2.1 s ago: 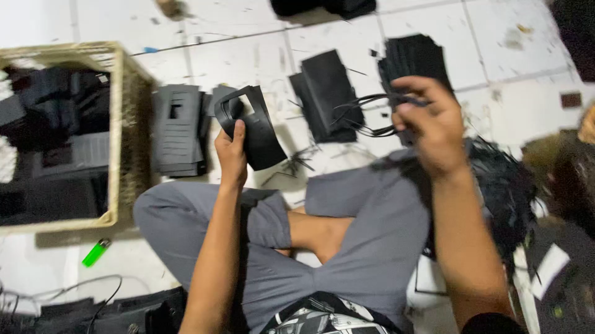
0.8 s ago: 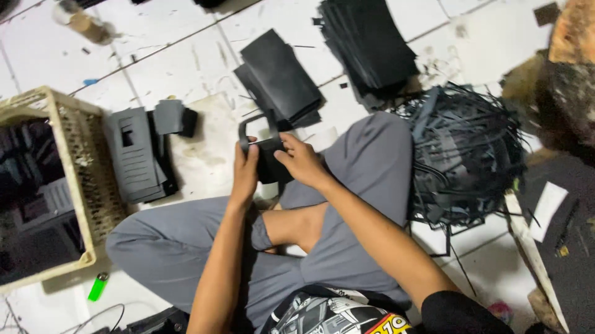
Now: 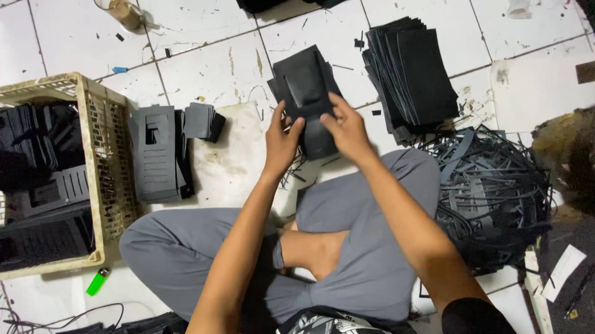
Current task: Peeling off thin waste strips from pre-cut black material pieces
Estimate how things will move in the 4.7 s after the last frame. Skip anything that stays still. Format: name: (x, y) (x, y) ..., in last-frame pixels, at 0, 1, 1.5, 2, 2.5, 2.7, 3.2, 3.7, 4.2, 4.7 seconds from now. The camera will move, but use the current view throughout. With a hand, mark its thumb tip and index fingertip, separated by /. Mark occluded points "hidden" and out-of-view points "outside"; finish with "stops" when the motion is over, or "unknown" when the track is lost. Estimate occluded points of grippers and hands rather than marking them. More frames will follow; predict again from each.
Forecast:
black slotted panel with window: (309, 102) (315, 86) (314, 95) (270, 163) (264, 164) (261, 159) (266, 161) stops
left hand: (301, 121)/(286, 102) (311, 126)/(304, 114) (296, 120)/(304, 116) (260, 157)/(264, 160) (267, 163)/(263, 159) (268, 165)/(264, 160) (268, 160)/(265, 161) (266, 159)/(263, 156) (269, 159)/(266, 161) (268, 162)/(265, 162)
right hand: (322, 117)/(326, 94) (345, 105)/(342, 96) (321, 112)/(321, 94) (272, 162)/(272, 156) (264, 168)/(268, 168) (273, 164)/(273, 164) (273, 164)/(274, 160) stops

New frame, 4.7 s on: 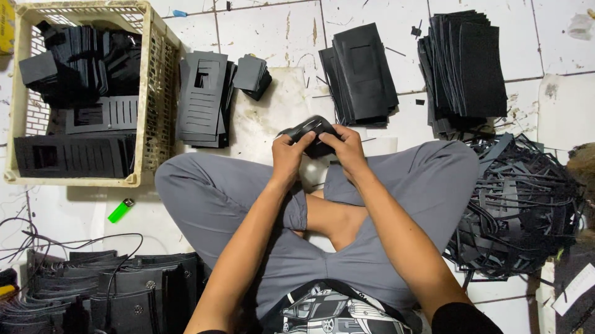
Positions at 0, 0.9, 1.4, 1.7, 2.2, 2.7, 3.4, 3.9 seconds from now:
black slotted panel with window: (312, 135) (310, 135) (303, 134) (308, 131) (305, 131) (308, 133) (299, 132) (303, 130)
left hand: (315, 137)/(310, 136) (309, 131)/(306, 133) (314, 133)/(311, 136) (307, 131)/(304, 132) (306, 127)/(303, 130) (317, 133)/(310, 136) (307, 128)/(302, 131) (317, 133)/(308, 138)

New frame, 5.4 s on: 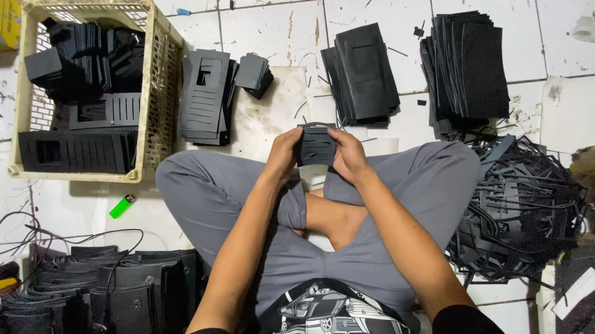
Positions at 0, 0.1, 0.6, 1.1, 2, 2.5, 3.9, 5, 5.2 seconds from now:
black slotted panel with window: (316, 145) (315, 141) (311, 137) (310, 128) (313, 125) (314, 123) (307, 122) (304, 118) (303, 118)
left hand: (298, 127)/(306, 127) (298, 128)/(306, 126) (296, 127)/(306, 127) (316, 139)/(307, 120) (312, 136)/(312, 119) (312, 141)/(309, 119) (302, 130)/(300, 124) (295, 131)/(292, 120) (297, 132)/(295, 120)
right hand: (331, 129)/(325, 129) (331, 128)/(326, 127) (317, 134)/(318, 135) (318, 136)/(319, 133) (319, 133)/(318, 123) (319, 140)/(319, 134) (315, 136)/(315, 136) (312, 145)/(313, 144) (307, 157)/(312, 156)

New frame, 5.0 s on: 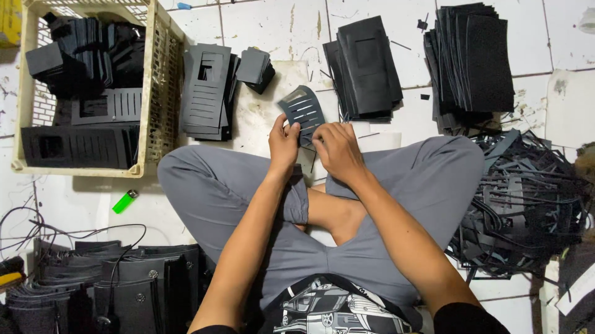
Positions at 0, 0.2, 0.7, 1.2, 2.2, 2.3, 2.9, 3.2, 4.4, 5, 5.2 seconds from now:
black slotted panel with window: (304, 112) (303, 113) (294, 111) (325, 130) (315, 136) (309, 139) (203, 83) (208, 90) (202, 93) stops
black slotted panel with window: (369, 63) (369, 63) (369, 63) (369, 63) (369, 63) (369, 63) (369, 63) (369, 63) (367, 70) (360, 81) (332, 126)
left hand: (295, 125)/(292, 115) (297, 127)/(294, 115) (285, 120)/(280, 110) (309, 129)/(315, 128) (300, 132)/(305, 124) (296, 141)/(294, 126) (195, 99)/(186, 77) (204, 109)/(197, 95) (322, 124)/(328, 120) (321, 118)/(329, 127) (309, 102)/(313, 118)
right hand: (312, 139)/(313, 139) (307, 152)/(312, 151) (314, 152)/(317, 157) (332, 123)/(333, 107) (323, 139)/(323, 126) (317, 143)/(318, 126) (231, 104)/(236, 84) (230, 103)/(237, 89) (368, 108)/(390, 96) (366, 106)/(371, 92) (339, 132)/(342, 113)

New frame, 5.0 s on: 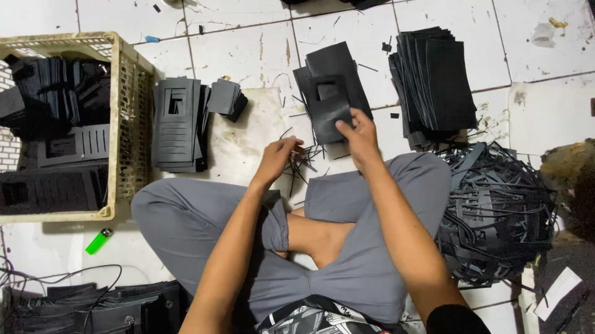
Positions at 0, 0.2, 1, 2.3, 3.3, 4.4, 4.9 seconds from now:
black slotted panel with window: (329, 100) (306, 145) (298, 143) (290, 134) (288, 135) (292, 144) (289, 139)
black pre-cut panel with window: hidden hidden (307, 170) (342, 89) stops
left hand: (295, 137)/(304, 145) (282, 123)/(288, 137) (297, 135)/(299, 145) (285, 133)/(287, 128) (291, 138)/(288, 136) (301, 144)/(296, 148) (303, 147)/(299, 149)
right hand: (338, 123)/(341, 109) (313, 150)/(314, 132) (309, 142)/(308, 139) (359, 107)/(374, 92) (308, 146)/(306, 144) (306, 148)/(307, 145) (308, 149)/(310, 151)

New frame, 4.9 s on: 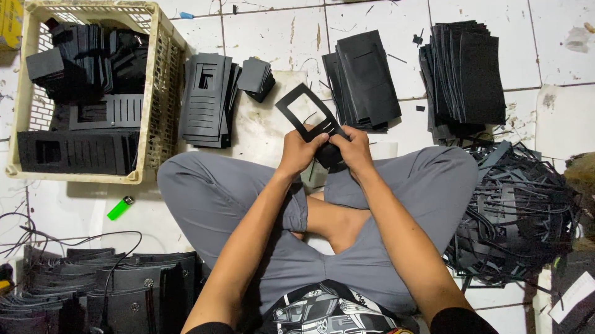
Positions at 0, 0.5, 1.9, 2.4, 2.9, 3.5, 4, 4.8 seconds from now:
black slotted panel with window: (314, 126) (312, 125) (309, 126) (312, 128) (305, 125) stops
left hand: (326, 136)/(322, 138) (325, 129)/(318, 134) (319, 133)/(318, 137) (322, 130)/(313, 129) (315, 132)/(315, 135) (323, 130)/(314, 135) (321, 132)/(314, 137) (300, 121)/(301, 120)
right hand: (331, 139)/(332, 141) (333, 134)/(331, 135) (329, 138)/(330, 141) (330, 134)/(329, 132) (326, 141)/(326, 140) (326, 137)/(325, 133) (325, 138)/(325, 139) (330, 136)/(340, 117)

